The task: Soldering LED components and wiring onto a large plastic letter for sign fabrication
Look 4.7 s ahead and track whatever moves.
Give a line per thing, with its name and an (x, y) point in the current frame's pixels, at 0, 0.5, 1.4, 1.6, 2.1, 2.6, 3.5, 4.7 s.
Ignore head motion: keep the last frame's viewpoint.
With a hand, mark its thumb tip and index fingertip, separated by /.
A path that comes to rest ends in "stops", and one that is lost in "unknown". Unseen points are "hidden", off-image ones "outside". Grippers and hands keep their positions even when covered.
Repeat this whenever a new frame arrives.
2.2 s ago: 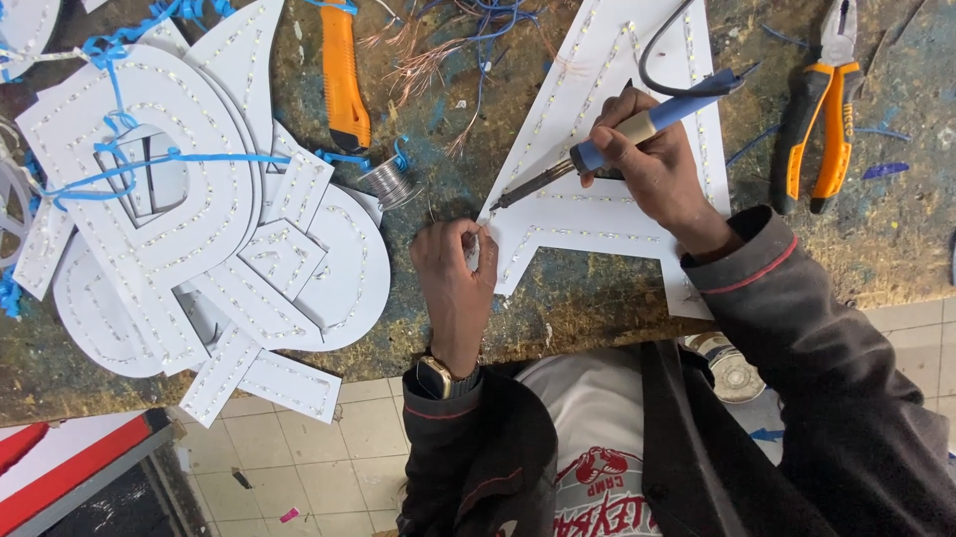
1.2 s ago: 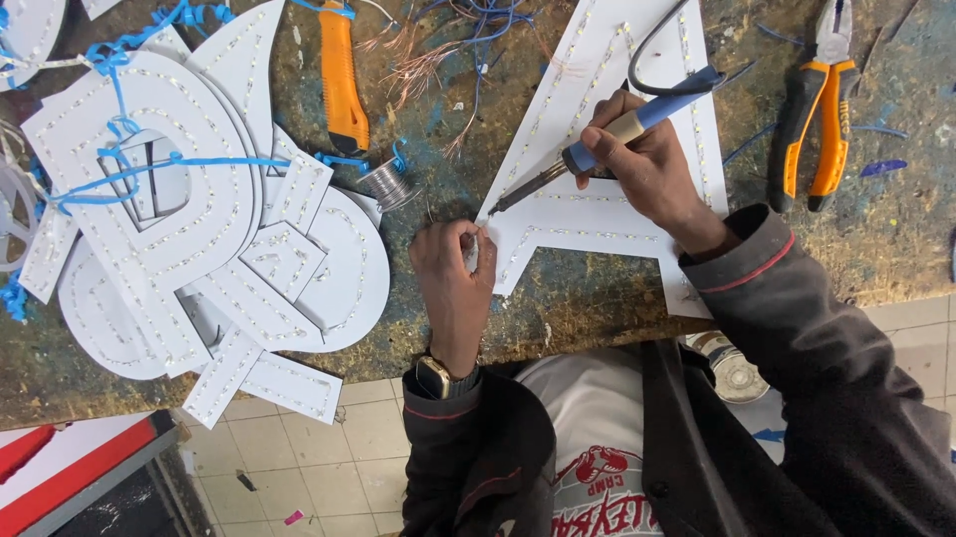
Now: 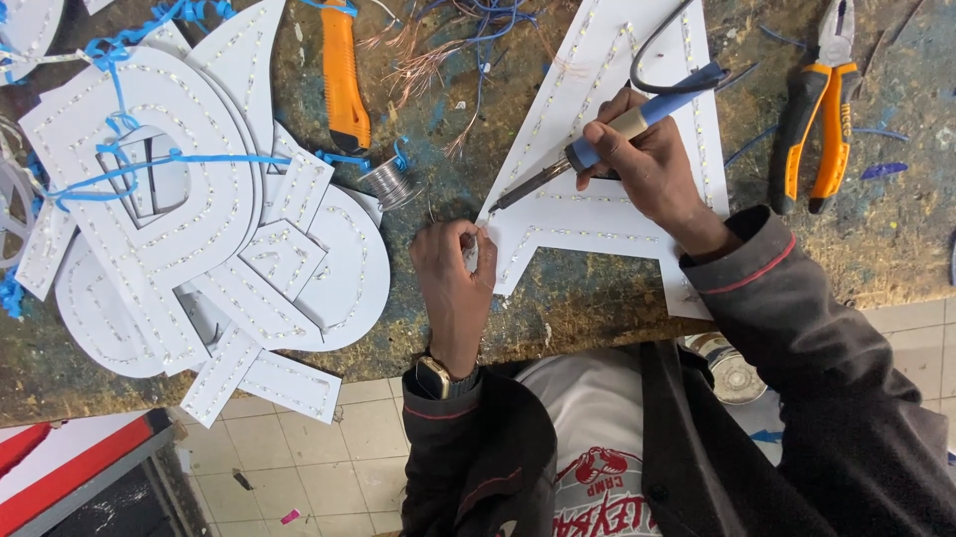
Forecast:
blue-handled soldering iron: (600, 142) (601, 142) (612, 135) (618, 128) (682, 92) (753, 60) (744, 71) (732, 81)
bunch of blue and copper wire pieces: (462, 28) (462, 28) (462, 28) (462, 28) (462, 28) outside outside (494, 67)
left hand: (486, 233)/(476, 237) (487, 231)/(477, 235) (482, 235)/(474, 236) (479, 234)/(472, 234) (483, 207)/(477, 191) outside outside (468, 86)/(464, 106)
right hand: (592, 134)/(596, 139) (589, 135)/(597, 142) (603, 123)/(608, 133) (616, 110)/(621, 119) (715, 53)/(695, 70) (825, 32)/(765, 35) (783, 33)/(751, 42) (762, 46)/(736, 53)

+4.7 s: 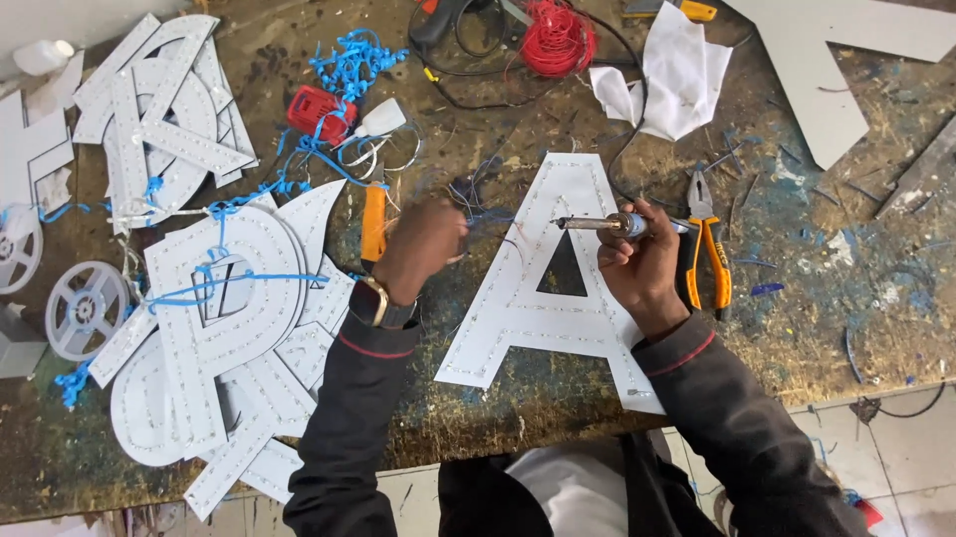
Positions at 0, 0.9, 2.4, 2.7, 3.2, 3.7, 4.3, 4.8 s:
blue-handled soldering iron: (627, 225) (612, 200) (542, 212) (562, 208) (554, 220) (557, 220) (557, 232) (554, 231)
left hand: (458, 230)/(455, 243) (461, 215)/(469, 214) (418, 346)/(406, 300) (446, 333)/(449, 319) (453, 321)/(458, 311) (461, 323)/(473, 311) (335, 401)/(301, 387) (386, 382)/(399, 362)
right hand: (640, 205)/(625, 209) (638, 204)/(623, 194) (558, 200)/(540, 198) (572, 196)/(555, 193) (561, 208)/(545, 206) (565, 209)/(548, 209) (563, 212)/(550, 228) (559, 218)/(554, 224)

